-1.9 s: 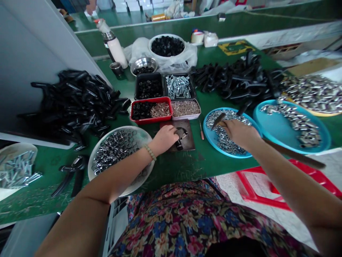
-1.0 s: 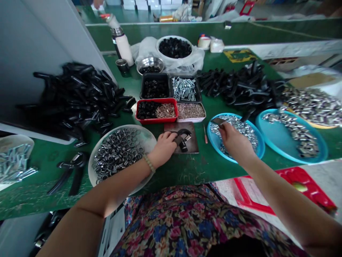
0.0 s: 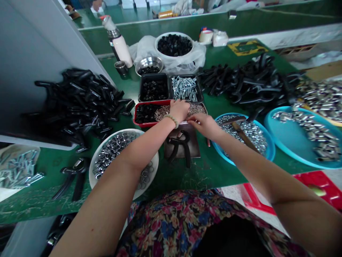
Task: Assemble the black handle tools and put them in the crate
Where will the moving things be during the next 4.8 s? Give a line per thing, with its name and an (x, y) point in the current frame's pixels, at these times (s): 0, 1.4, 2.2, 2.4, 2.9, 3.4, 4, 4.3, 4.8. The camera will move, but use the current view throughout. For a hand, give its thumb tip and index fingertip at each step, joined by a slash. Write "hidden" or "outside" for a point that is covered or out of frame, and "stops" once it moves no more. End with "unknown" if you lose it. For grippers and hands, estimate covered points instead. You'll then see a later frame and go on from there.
wooden-handled hammer: (245, 138) (242, 136) (204, 132) (203, 133) (198, 144) (220, 139) (215, 141) (212, 142) (203, 147)
left hand: (189, 109)/(187, 110) (178, 148)/(177, 148) (178, 151)/(179, 147) (179, 151)/(180, 146) (184, 109)/(183, 110) (188, 111)/(189, 113) (184, 142)/(180, 142) (184, 141)/(181, 141) (180, 155)/(177, 145)
right hand: (188, 120)/(187, 121) (236, 137)/(239, 132) (203, 143)/(201, 131) (202, 144)/(199, 131) (205, 155)/(200, 141) (218, 148)/(217, 138) (214, 150)/(212, 140) (212, 152)/(210, 142) (206, 157)/(203, 141)

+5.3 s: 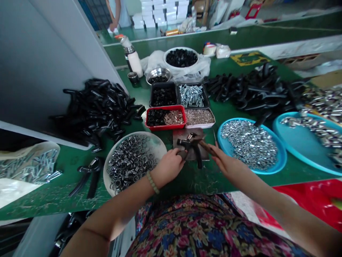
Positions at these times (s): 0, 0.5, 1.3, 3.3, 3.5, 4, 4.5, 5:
wooden-handled hammer: (207, 148) (263, 157) stops
black hand gripper: (191, 146) (191, 146) (207, 144) (88, 173) stops
silver bolt: hidden hidden hidden (198, 134) (211, 135) (201, 133) (195, 156) (183, 152)
small black knob: hidden hidden hidden hidden hidden (196, 130) (194, 158) (187, 156)
left hand: (181, 155)/(181, 151) (163, 122)/(162, 120) (190, 141)/(190, 135) (170, 101)/(172, 99) (170, 100)/(172, 98) (196, 132)/(194, 127) (195, 159)/(195, 154) (156, 142)/(156, 141)
right hand: (217, 157)/(212, 144) (218, 147)/(223, 145) (218, 144)/(217, 152) (198, 137)/(194, 134) (212, 139)/(209, 135) (199, 135)/(197, 133) (195, 148)/(194, 154) (189, 157)/(186, 155)

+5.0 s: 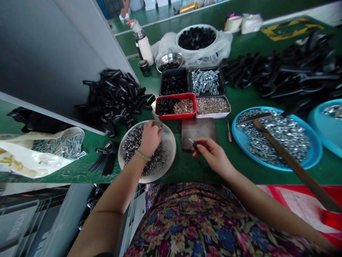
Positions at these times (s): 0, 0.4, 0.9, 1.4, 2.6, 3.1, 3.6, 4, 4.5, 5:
black gripper handle with slotted head: hidden hidden hidden hidden hidden (131, 93) (186, 139) (190, 158) (199, 143) (198, 142)
silver bolt: (191, 141) (197, 145) (305, 147) (258, 142) (227, 133) (217, 136) (216, 137) (218, 139) (215, 141) (219, 143)
small black knob: (195, 146) (200, 151) (319, 152) (261, 152) (235, 140) (222, 144) (220, 144) (222, 146) (218, 150) (223, 151)
small silver barrel nut: hidden hidden hidden (250, 134) (224, 130) (215, 134) (216, 136) (217, 137) (215, 139) (219, 141)
left hand: (165, 131)/(165, 129) (194, 140)/(189, 135) (265, 145)/(265, 147) (252, 133)/(252, 131) (160, 105)/(168, 102) (130, 86)/(132, 80) (204, 124)/(196, 125) (203, 153)/(198, 152) (213, 135)/(199, 132) (211, 138)/(201, 129)
right hand: (197, 146)/(194, 144) (206, 157)/(196, 153) (318, 156)/(322, 146) (264, 156)/(260, 150) (236, 142)/(233, 138) (226, 147)/(218, 142) (229, 152)/(218, 145) (230, 153)/(219, 147) (221, 153)/(216, 146) (227, 154)/(221, 147)

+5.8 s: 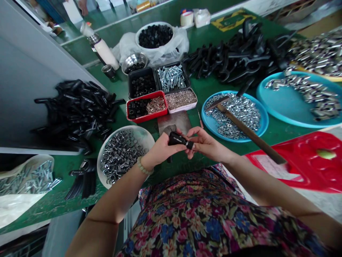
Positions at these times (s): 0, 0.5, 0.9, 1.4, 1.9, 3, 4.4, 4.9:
black gripper handle with slotted head: (176, 140) (172, 138) (166, 138) (160, 142) (161, 146) (173, 127) stops
silver bolt: (185, 143) (182, 138) (176, 139) (171, 145) (171, 150) hidden hidden hidden
small black knob: (190, 145) (187, 141) (183, 142) (179, 148) (179, 154) hidden hidden hidden
left hand: (187, 146)/(181, 134) (183, 139)/(177, 131) (177, 141)/(173, 129) (171, 148)/(166, 131) (173, 161)/(164, 133) (173, 134)/(175, 126) (175, 135)/(172, 120) (176, 134)/(173, 121)
right hand: (191, 145)/(189, 138) (188, 141)/(187, 134) (182, 142)/(181, 132) (182, 147)/(176, 136) (187, 159)/(178, 161) (152, 103)/(152, 104) (177, 120)/(179, 122) (177, 123)/(178, 123)

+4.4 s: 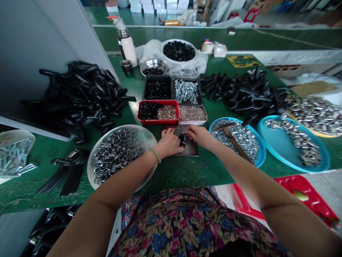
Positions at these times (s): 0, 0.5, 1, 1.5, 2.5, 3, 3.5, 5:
wooden-handled hammer: (237, 145) (237, 145) (228, 132) (217, 131) (266, 154) stops
black gripper handle with slotted head: (182, 140) (182, 138) (183, 139) (183, 138) (183, 137) (180, 143) (183, 139) (188, 162)
silver coil spring: hidden hidden hidden hidden hidden (289, 128) (191, 136) (190, 139)
left hand: (182, 146)/(182, 131) (182, 146)/(182, 132) (182, 146)/(182, 132) (182, 145)/(184, 134) (194, 136)/(182, 126) (188, 128)/(180, 130) (196, 143)/(187, 126) (197, 145)/(189, 147)
right hand: (187, 132)/(187, 134) (186, 135)/(186, 135) (226, 137)/(225, 132) (215, 139)/(212, 132) unknown

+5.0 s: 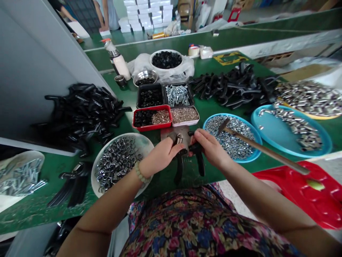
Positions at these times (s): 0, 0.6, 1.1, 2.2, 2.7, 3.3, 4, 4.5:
black gripper handle with slotted head: (180, 161) (170, 168) (164, 142) (171, 149) (173, 147) (179, 147) stops
curved black gripper handle: (199, 153) (205, 168) (178, 137) (172, 138) (176, 136) (179, 136) (177, 136) (176, 136)
left hand: (183, 143)/(178, 146) (181, 151)/(172, 153) (170, 144)/(169, 136) (156, 111)/(158, 111) (174, 139)/(176, 139) (176, 143)/(174, 144) (175, 151)/(175, 142) (174, 150)/(175, 141)
right hand: (194, 133)/(193, 142) (180, 139)/(187, 150) (166, 118)/(168, 122) (187, 137)/(188, 138) (188, 140)/(187, 141) (192, 141)/(191, 142) (187, 137)/(185, 139) (227, 134)/(227, 128)

